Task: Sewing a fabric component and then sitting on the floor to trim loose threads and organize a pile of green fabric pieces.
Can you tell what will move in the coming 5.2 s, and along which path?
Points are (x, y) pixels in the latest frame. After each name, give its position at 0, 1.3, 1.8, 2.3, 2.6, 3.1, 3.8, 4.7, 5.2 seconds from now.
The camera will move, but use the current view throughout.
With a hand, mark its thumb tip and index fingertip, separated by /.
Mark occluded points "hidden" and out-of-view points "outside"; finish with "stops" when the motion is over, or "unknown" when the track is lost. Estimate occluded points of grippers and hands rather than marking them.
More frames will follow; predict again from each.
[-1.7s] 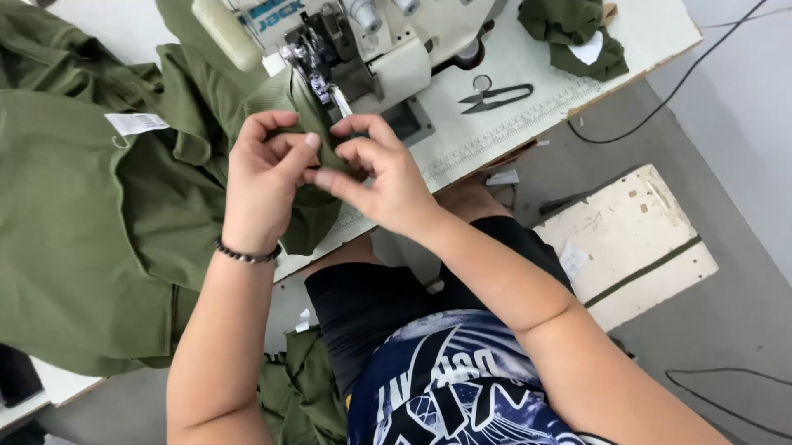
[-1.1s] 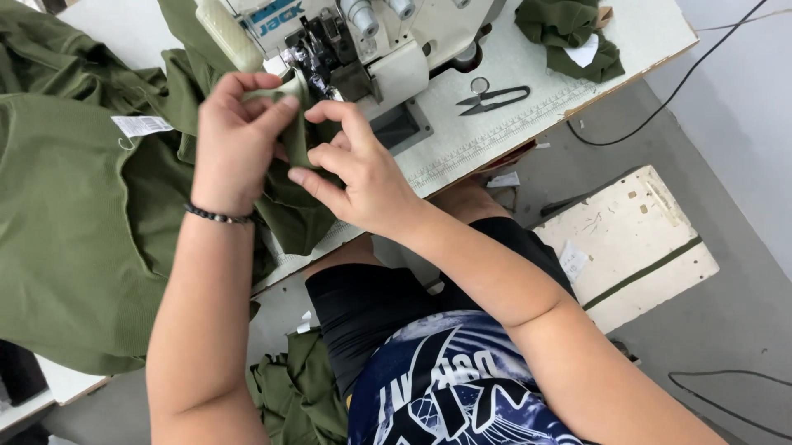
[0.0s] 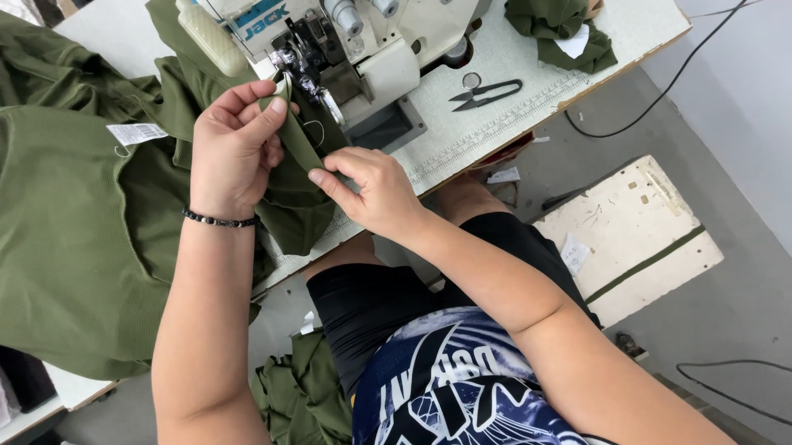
olive green garment: (287, 167) (280, 167) (293, 170) (277, 175) (280, 178) (260, 159) (264, 194) (223, 139) (217, 133)
left hand: (273, 102)/(270, 88) (114, 124)/(164, 93) (271, 109)/(263, 88) (268, 123)/(273, 94) (254, 128)/(257, 129) (254, 181)/(242, 175) (246, 147)/(244, 127) (93, 151)/(93, 106) (333, 182)/(335, 175)
right hand: (316, 177)/(329, 173) (295, 155)/(293, 86) (320, 205)/(346, 173) (340, 203)/(351, 196) (338, 127)/(347, 122) (332, 108)/(345, 108) (292, 170)/(285, 126) (352, 208)/(372, 218) (361, 203)/(378, 196)

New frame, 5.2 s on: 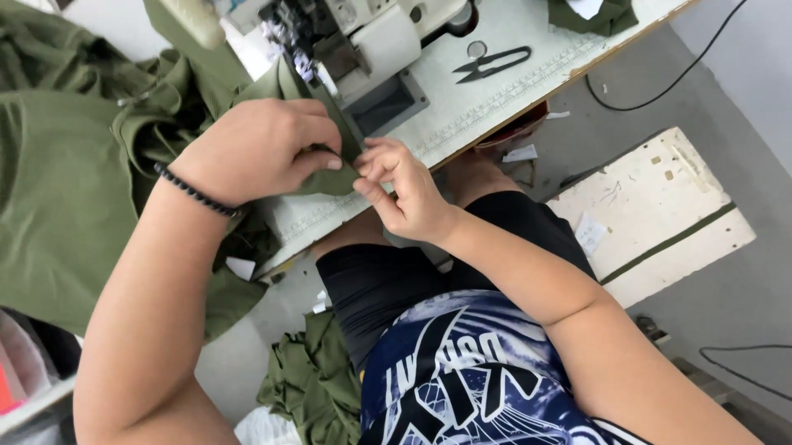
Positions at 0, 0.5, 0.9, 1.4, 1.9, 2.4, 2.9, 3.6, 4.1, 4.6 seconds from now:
olive green garment: (198, 105) (293, 160) (284, 169) (264, 161) (267, 171) (256, 221) (202, 167) (206, 169) (210, 183) (207, 188)
left hand: (326, 160)/(328, 153) (283, 129)/(285, 114) (264, 160)/(275, 151) (266, 113)/(270, 101) (288, 127)/(283, 107) (270, 176)/(288, 167) (347, 216)/(336, 211) (320, 205)/(319, 201) (327, 215)/(334, 212) (324, 207)/(327, 207)
right hand: (357, 183)/(374, 177) (375, 200)/(390, 188) (346, 167)/(365, 159) (365, 170)/(386, 172) (356, 203)/(394, 192) (362, 183)/(381, 177) (351, 192)/(377, 207) (359, 169)/(377, 185) (330, 150)/(357, 130) (325, 148)/(360, 125)

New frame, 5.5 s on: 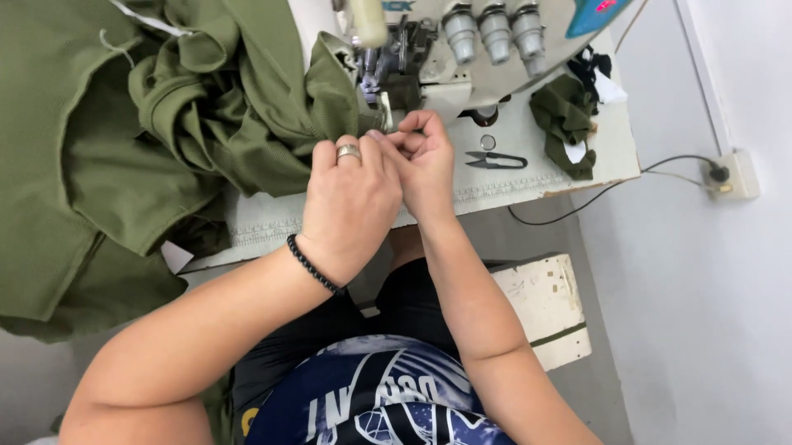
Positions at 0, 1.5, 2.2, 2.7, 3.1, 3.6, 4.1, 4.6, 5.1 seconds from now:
olive green garment: (241, 111) (225, 68) (271, 60) (272, 65) (255, 102) (244, 122) (245, 121) (259, 149) (267, 152)
left hand: (369, 155)/(373, 139) (315, 82)/(309, 60) (341, 166)/(351, 131) (355, 190)/(379, 146) (330, 163)/(332, 161) (302, 157)/(320, 193) (293, 164)/(311, 181) (269, 169)/(285, 179) (289, 183)/(282, 181)
right hand: (375, 133)/(404, 127) (392, 84)/(395, 65) (447, 135)/(452, 137) (362, 185)/(379, 178) (358, 180)/(358, 154) (371, 178)/(352, 179) (326, 211)/(340, 180) (331, 182)/(324, 170) (323, 200)/(323, 186)

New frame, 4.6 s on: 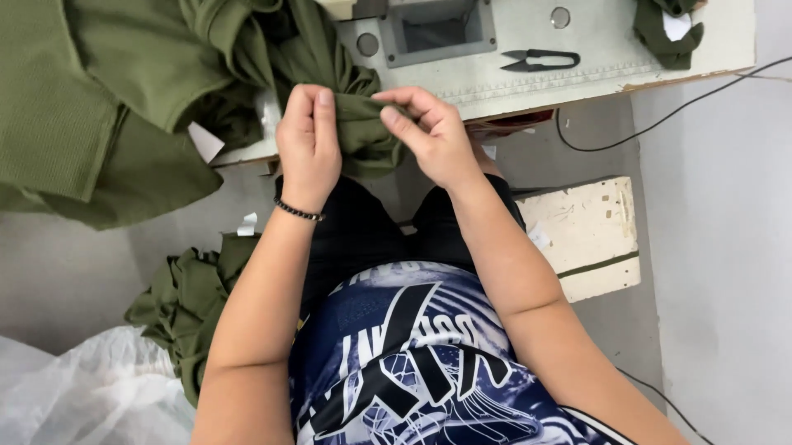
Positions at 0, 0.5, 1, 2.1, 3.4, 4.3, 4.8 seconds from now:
olive green garment: (309, 68) (318, 72) (328, 126) (332, 299) (292, 288) (298, 279) (299, 278)
black thread snips: (541, 59) (541, 59) (541, 24) (355, 268) (333, 310) stops
left hand: (318, 94)/(336, 107) (340, 112)/(332, 109) outside/(521, 434) (269, 311)/(282, 295) (317, 305)/(317, 300) stops
right hand: (386, 112)/(378, 97) (376, 133)/(378, 116) (531, 55)/(527, 38) (336, 303)/(331, 266) (340, 308)/(322, 292) (343, 308)/(325, 296) (342, 309)/(325, 300)

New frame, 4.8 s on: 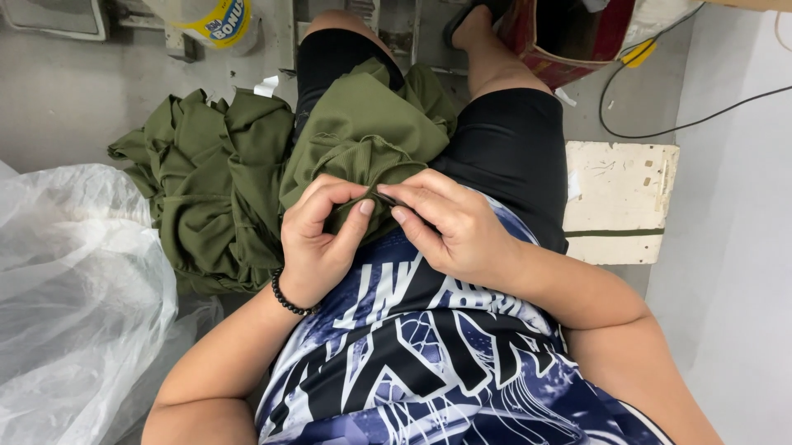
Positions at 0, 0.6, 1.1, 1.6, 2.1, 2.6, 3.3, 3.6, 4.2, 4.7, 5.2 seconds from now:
black thread snips: (396, 203) (420, 218) (416, 204) (417, 206) (434, 164) (422, 168) (426, 171) (474, 118) (414, 208) stops
left hand: (368, 200)/(368, 193) (374, 199)/(371, 194) (370, 201)/(369, 196) (361, 196)/(365, 190) (335, 188)/(345, 179) (354, 187)/(378, 180) (372, 205)/(372, 199) (369, 204)/(369, 194) (366, 196)/(376, 191) stops
right hand: (398, 206)/(380, 189) (402, 197)/(392, 198) (401, 194)/(389, 202) (409, 192)/(386, 193) (407, 175)/(407, 161) (383, 204)/(386, 164) (378, 189)/(392, 168) (434, 122)/(450, 114) (401, 207)/(386, 189) (399, 205)/(386, 189) (404, 198)/(392, 194)

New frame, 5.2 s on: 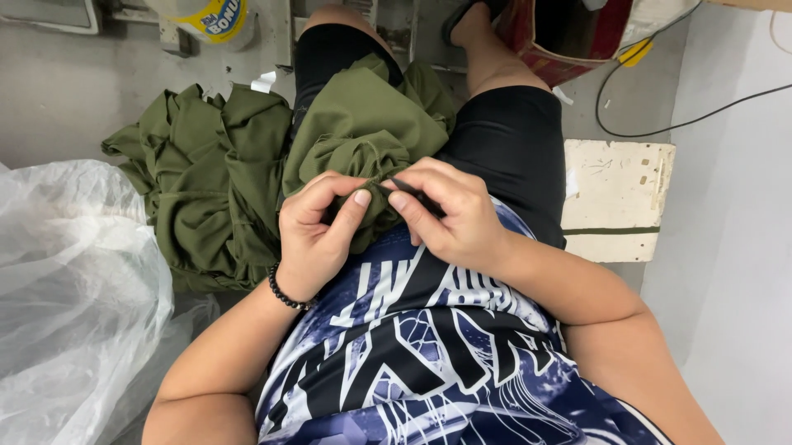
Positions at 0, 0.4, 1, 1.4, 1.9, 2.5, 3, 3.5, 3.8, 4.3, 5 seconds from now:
black thread snips: (412, 197) (416, 194) (407, 191) (434, 174) (407, 186) (403, 203) stops
right hand: (399, 191)/(387, 187) (400, 187)/(389, 197) (399, 172)/(402, 211) (432, 157)/(418, 175) (376, 184)/(375, 175) (396, 200)/(380, 179) (394, 200)/(380, 178) (394, 201)/(380, 182) stops

